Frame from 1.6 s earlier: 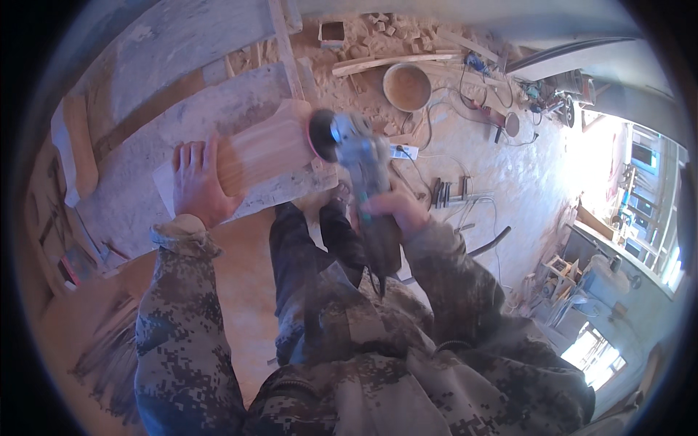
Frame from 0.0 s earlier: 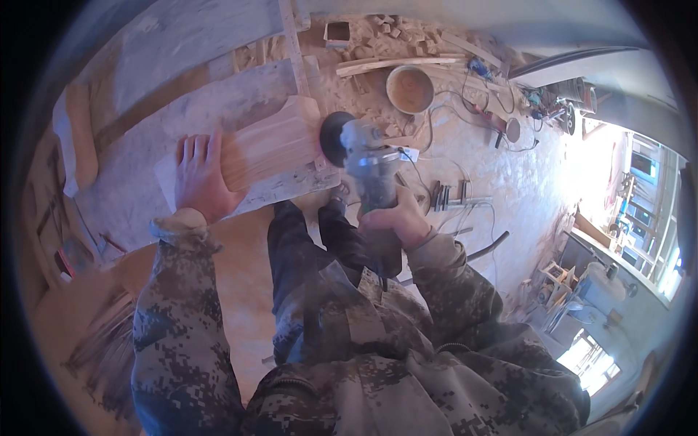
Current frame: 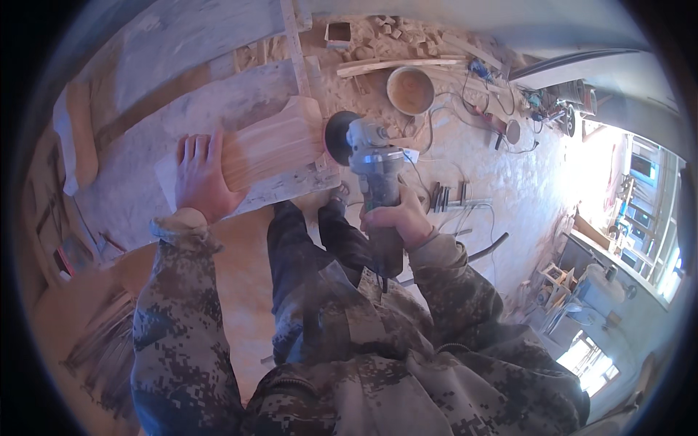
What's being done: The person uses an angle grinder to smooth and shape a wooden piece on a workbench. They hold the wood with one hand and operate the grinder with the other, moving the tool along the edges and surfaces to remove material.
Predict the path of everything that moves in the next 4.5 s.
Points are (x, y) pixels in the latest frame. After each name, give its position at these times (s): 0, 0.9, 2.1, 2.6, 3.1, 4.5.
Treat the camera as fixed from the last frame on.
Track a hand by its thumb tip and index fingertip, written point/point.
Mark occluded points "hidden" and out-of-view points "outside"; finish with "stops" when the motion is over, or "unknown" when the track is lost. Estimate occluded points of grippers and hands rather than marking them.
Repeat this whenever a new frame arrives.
grey angle grinder: (378, 183) (380, 172) (367, 169) (367, 167) (358, 166) (354, 200)
right hand: (366, 221)/(360, 199) (365, 211)/(363, 187) (357, 205)/(348, 182) (364, 198)/(349, 185) (350, 199)/(342, 179) (349, 247)/(354, 213)

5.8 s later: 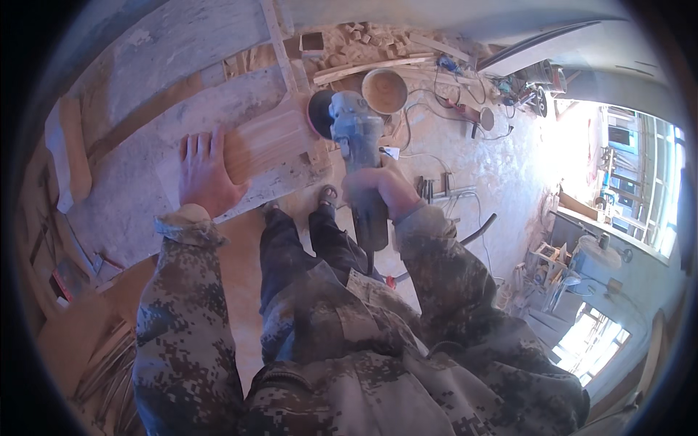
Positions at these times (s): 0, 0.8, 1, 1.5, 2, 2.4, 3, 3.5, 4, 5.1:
grey angle grinder: (361, 158) (435, 226) (443, 229) (434, 208) (357, 179) (355, 191) (407, 236) (408, 247) (424, 279) (309, 269)
curved wooden furniture leg: (245, 149) (254, 172) (253, 193) (214, 167) (210, 174) (218, 177) (217, 180) (212, 167) (209, 170) (216, 163)
left hand: (241, 180)/(219, 125) (244, 214)/(232, 164) (244, 223)/(235, 172) (209, 201)/(197, 151) (177, 230)/(151, 221) (136, 204)/(167, 206) (149, 167)/(151, 153) (234, 186)/(222, 188) (269, 190)/(260, 188) (189, 160)/(141, 136)
right hand: (349, 181)/(346, 169) (427, 241)/(418, 237) (435, 242)/(426, 239) (426, 227)/(419, 222) (353, 210)/(341, 189) (357, 225)/(344, 202) (402, 264)/(395, 246) (399, 275)/(396, 256) (415, 302)/(411, 292) (301, 301)/(303, 280)

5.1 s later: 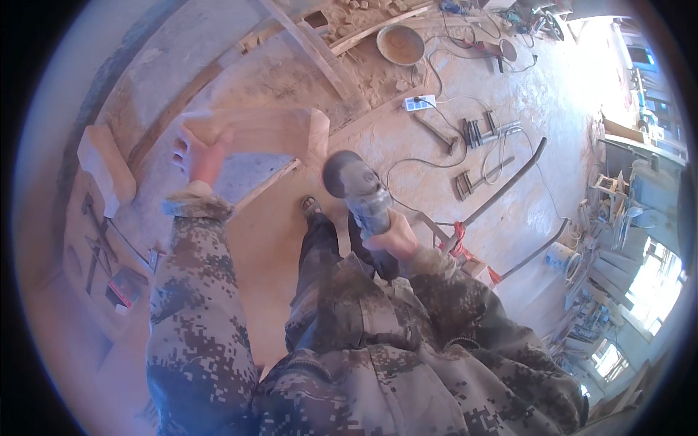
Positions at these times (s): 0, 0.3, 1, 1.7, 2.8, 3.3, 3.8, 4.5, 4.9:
grey angle grinder: (369, 205) (370, 173) (450, 209) (494, 172) (426, 156) (410, 152) (400, 147) (292, 170) (263, 163)
curved wooden furniture leg: (257, 132) (259, 130) (255, 134) (244, 193) (183, 178) (90, 170) (91, 167) (89, 175) (89, 175)
left hand: (230, 134)/(179, 128) (231, 135)/(185, 124) (263, 117)/(269, 119) (234, 205)/(236, 182) (209, 194)/(172, 189) (102, 174)/(83, 180) (113, 178)/(106, 178) (272, 173)/(311, 170) (261, 180)/(292, 175)
right hand: (366, 240)/(365, 220) (363, 208)/(361, 189) (450, 244)/(448, 227) (491, 201)/(489, 196) (419, 199)/(422, 190) (405, 194)/(409, 184) (389, 185)/(392, 172) (306, 208)/(285, 179) (261, 228)/(257, 168)

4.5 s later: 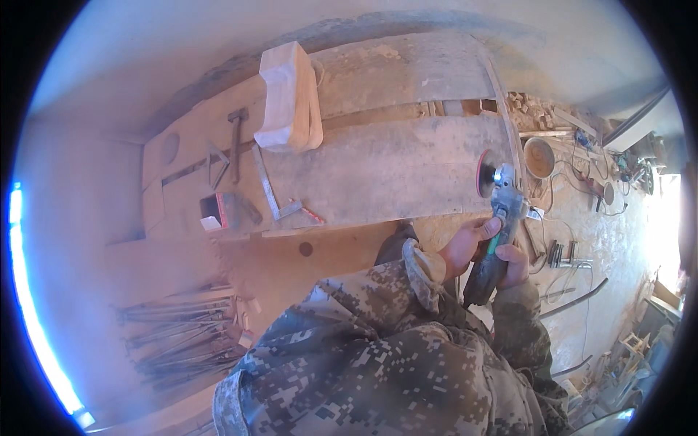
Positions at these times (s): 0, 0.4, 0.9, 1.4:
grey angle grinder: (501, 223) (481, 207) (491, 152) (486, 165)
left hand: (496, 218)/(507, 229) (466, 216)/(480, 225) (379, 220)/(374, 213) (369, 220)/(363, 214)
right hand: (501, 250)/(485, 225) (479, 246)/(477, 208) (494, 181)/(502, 147) (478, 193)/(477, 170)

